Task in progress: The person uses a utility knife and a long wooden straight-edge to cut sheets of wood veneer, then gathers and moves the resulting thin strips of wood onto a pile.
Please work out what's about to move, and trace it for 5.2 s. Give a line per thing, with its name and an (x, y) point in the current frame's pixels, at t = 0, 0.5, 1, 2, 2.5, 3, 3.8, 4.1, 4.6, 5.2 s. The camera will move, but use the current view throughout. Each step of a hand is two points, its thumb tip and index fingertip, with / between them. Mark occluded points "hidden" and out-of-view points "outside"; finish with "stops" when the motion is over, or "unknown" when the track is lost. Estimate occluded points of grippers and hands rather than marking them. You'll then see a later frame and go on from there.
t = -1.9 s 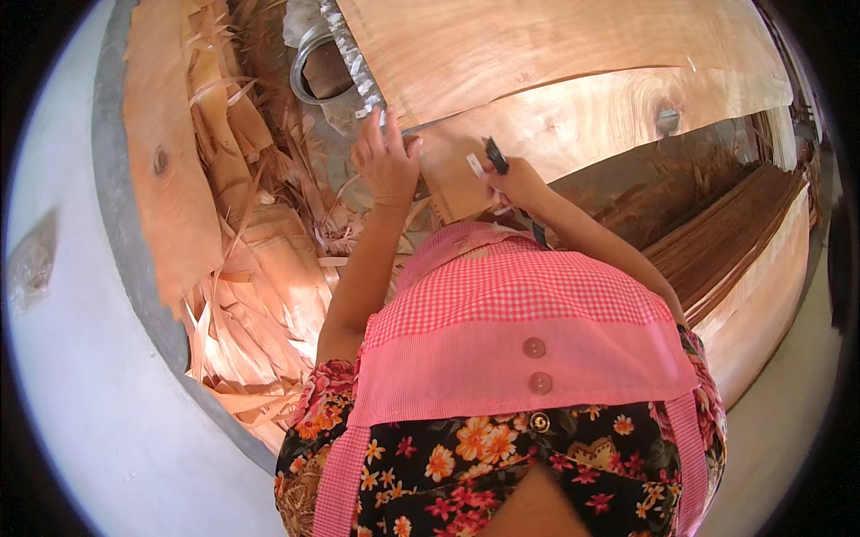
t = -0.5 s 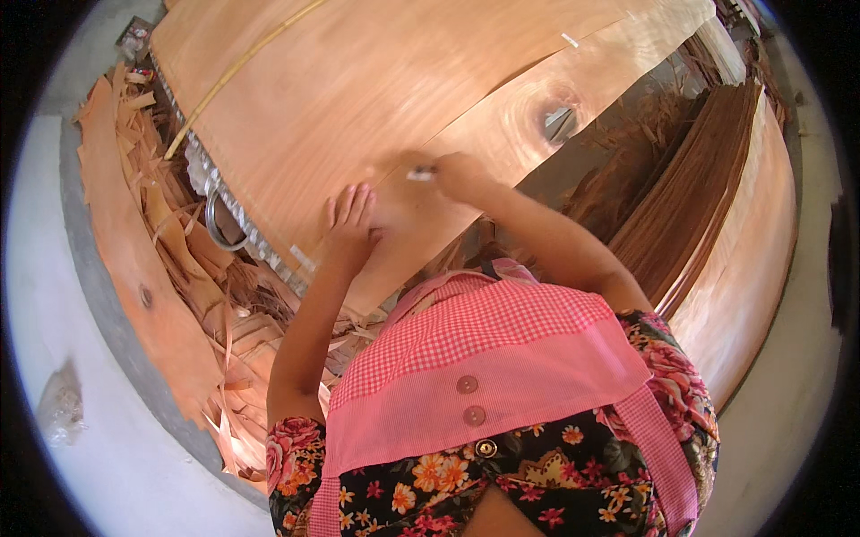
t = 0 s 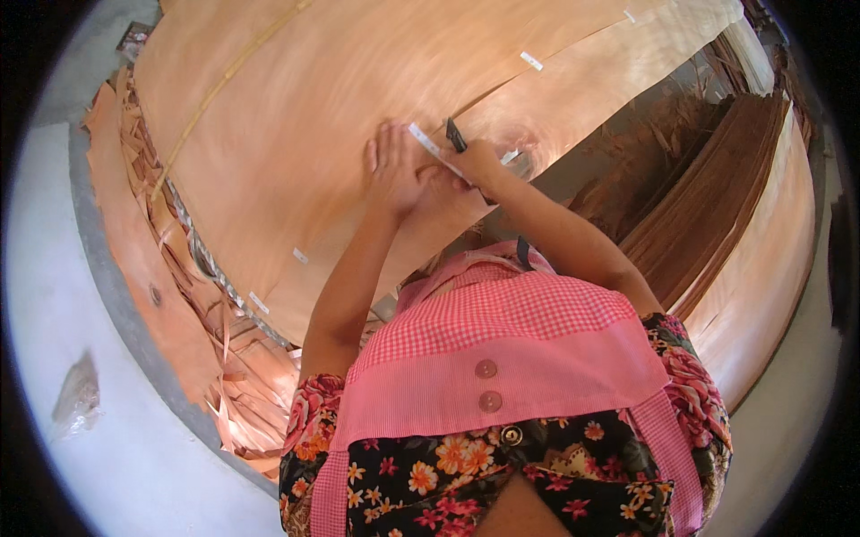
black utility knife: (456, 136) (477, 110) (391, 212) (400, 195) (475, 124) (495, 96) (604, 21) outside outside outside
long thin veneer strip: hidden hidden (503, 128) (503, 128) (503, 128) (503, 128) (503, 128) (503, 128) (503, 128) outside
short white tape strip: (437, 152) (473, 133) (383, 227) (278, 356) (324, 259) (404, 129) (530, 34) outside outside outside
left hand: (429, 164)/(406, 128) (439, 160)/(432, 141) (258, 325)/(260, 320) (297, 303)/(270, 290) (277, 307)/(264, 339) (438, 147)/(404, 125) (554, 60)/(533, 24) (613, 24)/outside (640, 15)/outside (649, 3)/outside
right hand: (439, 151)/(453, 168) (468, 130)/(469, 133) (394, 229)/(388, 212) (429, 186)/(396, 187) (493, 117)/(466, 113) (511, 86)/(483, 88) (619, 20)/(600, 17) outside outside outside

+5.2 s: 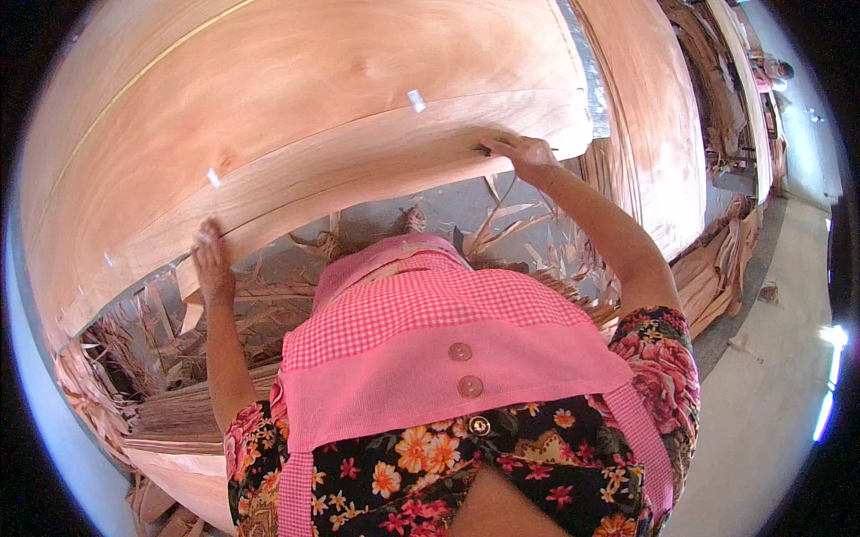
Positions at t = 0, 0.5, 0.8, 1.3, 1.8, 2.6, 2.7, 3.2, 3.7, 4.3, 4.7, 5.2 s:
black utility knife: (488, 148) (646, 151) (629, 145) (459, 67) (300, 32) (243, 304) (272, 320) (263, 129) (339, 148) (325, 35) outside outside
long bamboo pole: (134, 81) (134, 81) (134, 81) (134, 81) (134, 81) (134, 81) (134, 81) (134, 81) (134, 81) outside outside hidden
large veneer sheet with taped seam: (255, 81) (255, 81) (255, 81) (255, 81) (255, 81) (255, 81) (255, 81) (255, 81) (255, 81) (255, 81) (255, 81) outside
long thin veneer strip: (356, 192) (387, 184) (322, 262) (200, 394) (279, 353) hidden hidden hidden hidden hidden hidden hidden
short white tape strip: (206, 242) (187, 258) (189, 326) hidden hidden (242, 345) (270, 342) (215, 250) (181, 162) hidden hidden hidden
left hand: (216, 262)/(212, 229) (206, 265)/(190, 241) (207, 326)/(196, 321) (181, 439)/(183, 439) (288, 353)/(293, 347) (236, 360)/(232, 336) (246, 347)/(243, 325) (169, 208)/(165, 195) (185, 172)/(194, 151) (204, 34)/(208, 40) unknown
right hand: (514, 151)/(486, 139) (643, 152)/(632, 134) (622, 152)/(628, 140) (456, 82)/(455, 61) (300, 47)/(292, 42) (255, 335)/(254, 325) (279, 343)/(293, 334) (241, 144)/(245, 146) (317, 154)/(325, 156) (287, 33)/(302, 40) outside outside

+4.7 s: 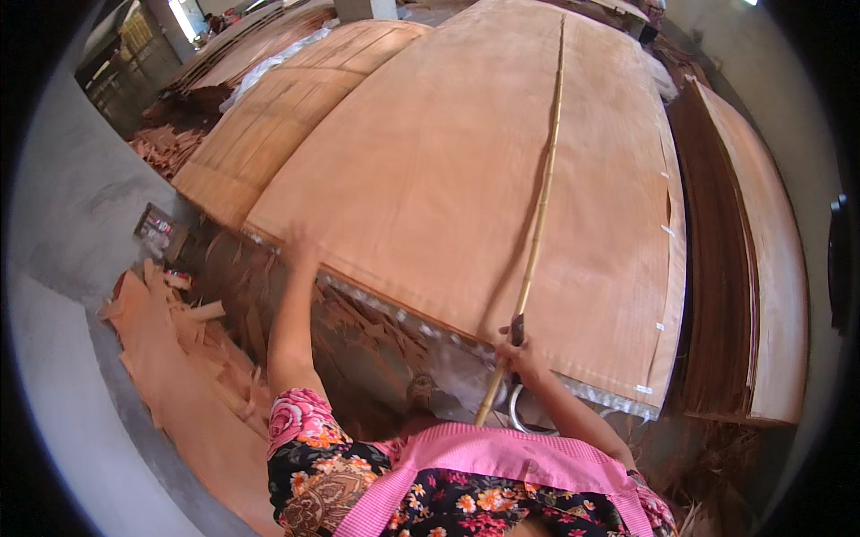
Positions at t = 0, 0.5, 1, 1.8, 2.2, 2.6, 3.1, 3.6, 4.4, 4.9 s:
black utility knife: (517, 332) (428, 342) (470, 222) (517, 330) (579, 308) (697, 389) (774, 422) (801, 414) (789, 421) (789, 419)
long bamboo pole: (546, 188) (454, 147) (454, 138) (415, 326) (537, 396) (675, 417) (761, 448) (801, 412) hidden hidden
large veneer sheet with taped seam: (490, 181) (497, 159) (520, 149) (535, 178) (556, 187) (609, 196) (724, 267) (772, 294) (779, 323) (782, 332)
left hand: (320, 249)/(302, 230) (273, 226)/(257, 226) (430, 220)/(437, 211) (412, 353)/(402, 316) (526, 391)/(536, 357) (548, 355)/(556, 330) (696, 355)/(701, 345) (777, 384)/(782, 377) (744, 405)/(750, 394) (745, 404)/(748, 395)
right hand: (498, 343)/(502, 332) (409, 346)/(411, 357) (463, 198)/(456, 212) (508, 343)/(508, 336) (562, 312)/(557, 311) (699, 379)/(691, 370) (773, 418)/(770, 414) (796, 414)/(796, 410) (788, 424)/(789, 421) (788, 421)/(789, 419)

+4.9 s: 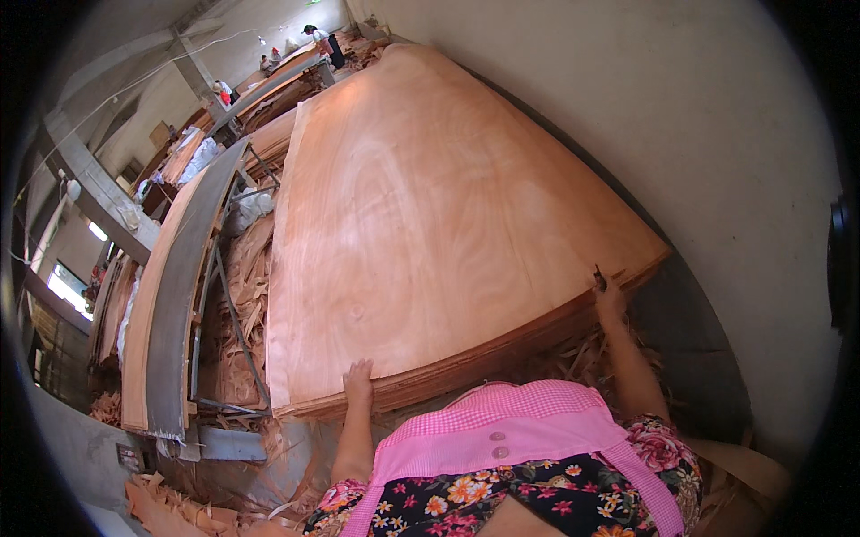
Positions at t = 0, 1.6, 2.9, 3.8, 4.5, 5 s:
black utility knife: (599, 279) (605, 276) (599, 288) (606, 271) (394, 316) (224, 361)
long bamboo pole: hidden hidden (551, 222) (466, 171) (323, 240) (185, 314)
large veneer sheet with taped seam: (437, 222) (460, 234) (363, 171) stops
left hand: (366, 375)/(370, 361) (374, 374)/(374, 357) (377, 379)/(374, 360) (357, 380)/(348, 364) (313, 443)/(300, 429) (260, 498)/(258, 495)
right hand: (597, 286)/(602, 278) (614, 268)/(612, 260) (589, 290)/(594, 286) (595, 281)/(597, 280) (385, 326)/(389, 325) (222, 370)/(224, 367)

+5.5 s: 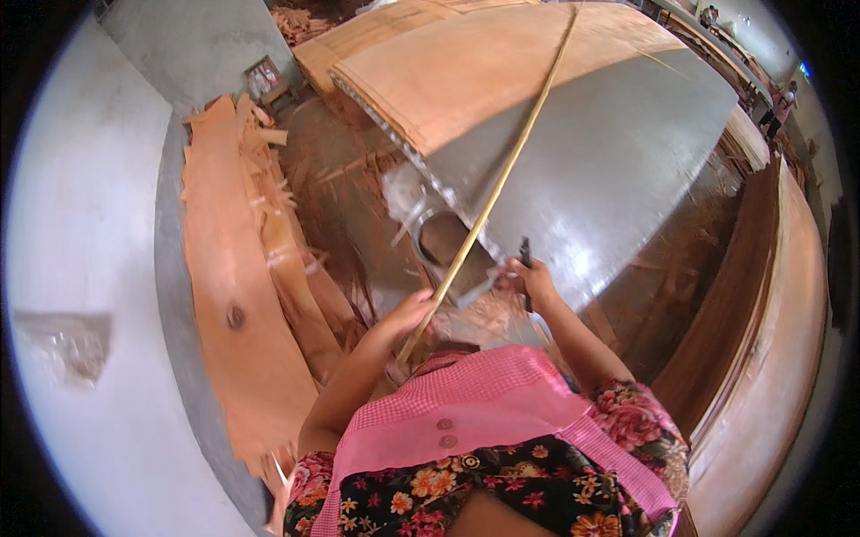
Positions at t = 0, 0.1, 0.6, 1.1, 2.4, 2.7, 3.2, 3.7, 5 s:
black utility knife: (525, 262) (517, 237) (415, 129) (376, 45) (426, 66) (485, 134) (492, 225) (497, 227) (582, 250)
long bamboo pole: (511, 161) (492, 136) (416, 71) (463, 21) (428, 128) (454, 211) (443, 277) (466, 274) (555, 126)
large veneer sheet with a split: (477, 60) (477, 60) (477, 60) (465, 43) (452, 44) (465, 60) (478, 70) (483, 72) (526, 99)
left hand: (440, 304)/(441, 307) (402, 278)/(396, 285) (340, 127)/(328, 132) (340, 122)/(352, 106) (351, 74)/(352, 59) (359, 98)/(367, 90) (361, 116)/(372, 113) (376, 120)/(387, 114) (432, 173)/(447, 152)
right hand: (512, 260)/(507, 256) (501, 238)/(498, 235) (410, 132)/(417, 120) (380, 48)/(380, 46) (427, 56)/(428, 65) (466, 135)/(464, 144) (474, 217)/(479, 224) (482, 219)/(486, 223) (571, 238)/(571, 245)

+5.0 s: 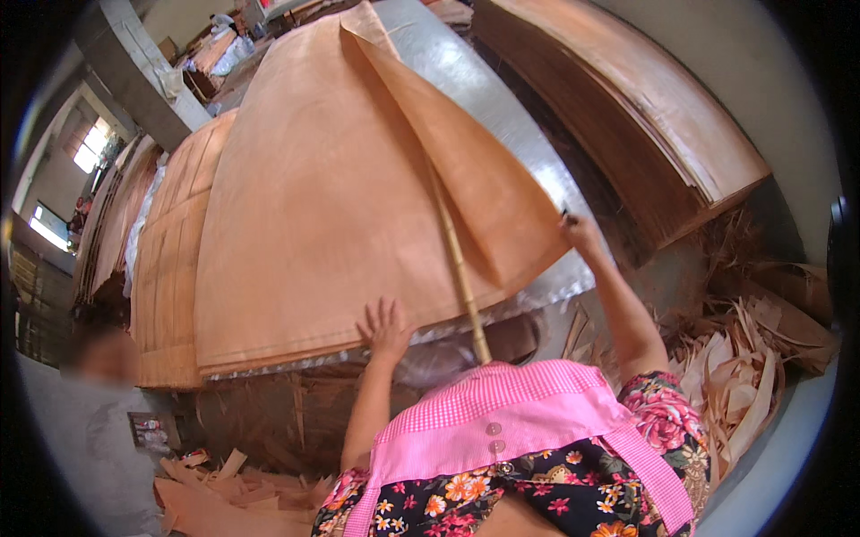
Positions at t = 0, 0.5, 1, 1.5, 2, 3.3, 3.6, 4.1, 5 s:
black utility knife: (568, 219) (557, 256) (567, 257) (578, 366) (498, 389) (541, 384) (559, 339) hidden hidden
large veneer sheet with a split: (363, 188) (388, 178) (401, 191) (388, 215) stops
long white tape strip: hidden hidden hidden hidden (469, 381) (521, 384) (526, 333) (456, 396) (639, 227)
left hand: (413, 328)/(394, 301) (404, 327)/(384, 301) (456, 319)/(430, 299) (389, 381)/(387, 377) (455, 375)/(456, 371) (513, 388)/(511, 379) (511, 342)/(512, 346) (420, 451)/(416, 452) (637, 231)/(633, 236)
right hand: (555, 223)/(556, 226) (554, 262)/(554, 271) (557, 268)/(555, 275) (567, 371)/(563, 369) (494, 393)/(493, 375) (543, 390)/(541, 386) (544, 344)/(541, 334) (499, 353)/(494, 350) (647, 228)/(641, 227)

